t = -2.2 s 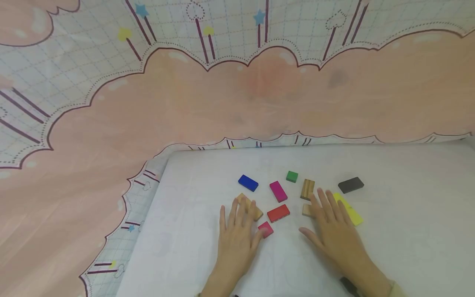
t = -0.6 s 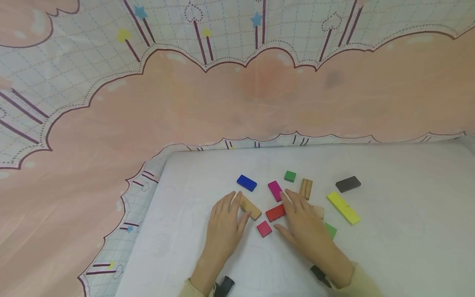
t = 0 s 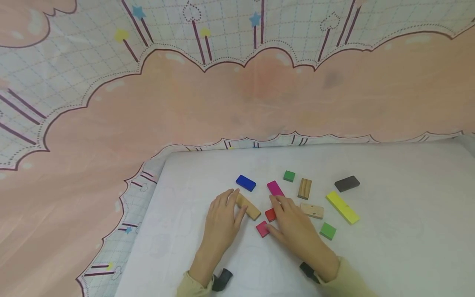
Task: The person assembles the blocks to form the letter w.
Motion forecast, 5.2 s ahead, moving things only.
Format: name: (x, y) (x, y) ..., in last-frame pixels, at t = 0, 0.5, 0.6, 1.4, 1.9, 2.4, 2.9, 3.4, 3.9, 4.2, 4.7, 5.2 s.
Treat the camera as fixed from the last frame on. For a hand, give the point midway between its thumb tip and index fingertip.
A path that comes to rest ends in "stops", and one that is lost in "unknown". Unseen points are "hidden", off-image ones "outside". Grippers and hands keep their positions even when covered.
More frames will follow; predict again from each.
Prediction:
left hand: (238, 198) (236, 192) (236, 191) (236, 185) (236, 183) stops
right hand: (263, 212) (255, 213) (254, 213) (249, 214) (248, 214) (249, 214) (249, 214) (248, 213) (247, 211) (246, 211) (247, 202) (246, 191)

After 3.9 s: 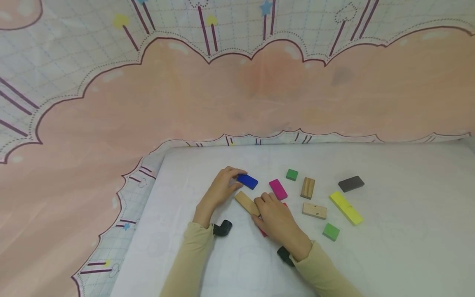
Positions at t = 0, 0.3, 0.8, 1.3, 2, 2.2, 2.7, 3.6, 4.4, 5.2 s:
right hand: (249, 210) (248, 210) (249, 201) (248, 189) (248, 185) (247, 184) stops

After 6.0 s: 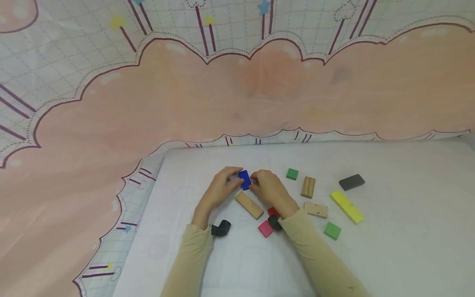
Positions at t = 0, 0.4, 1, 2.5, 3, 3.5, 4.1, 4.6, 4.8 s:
left hand: (238, 175) (235, 176) (231, 188) (237, 205) (239, 206) (243, 205) stops
right hand: (245, 183) (246, 184) (249, 189) (247, 206) stops

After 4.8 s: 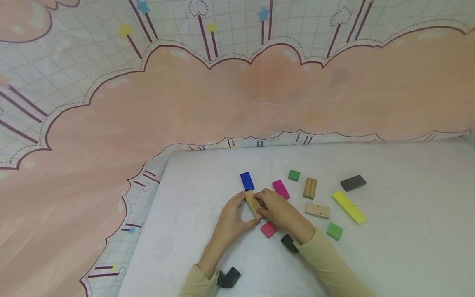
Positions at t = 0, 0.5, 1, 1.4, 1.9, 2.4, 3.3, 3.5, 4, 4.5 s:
left hand: (247, 206) (248, 206) (248, 206) (248, 206) (248, 206) (248, 205) (253, 223) (254, 226) (257, 231) (259, 231)
right hand: (250, 205) (250, 205) (251, 205) (251, 204) (250, 204) (252, 204) (260, 215) (262, 218) (264, 224) (266, 229)

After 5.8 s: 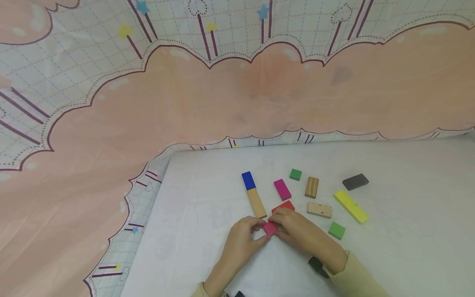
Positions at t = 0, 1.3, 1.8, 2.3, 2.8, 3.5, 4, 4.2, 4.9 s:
right hand: (267, 229) (269, 227) (268, 226) (268, 226) (268, 225) (269, 224) (273, 217) (274, 216) (276, 213)

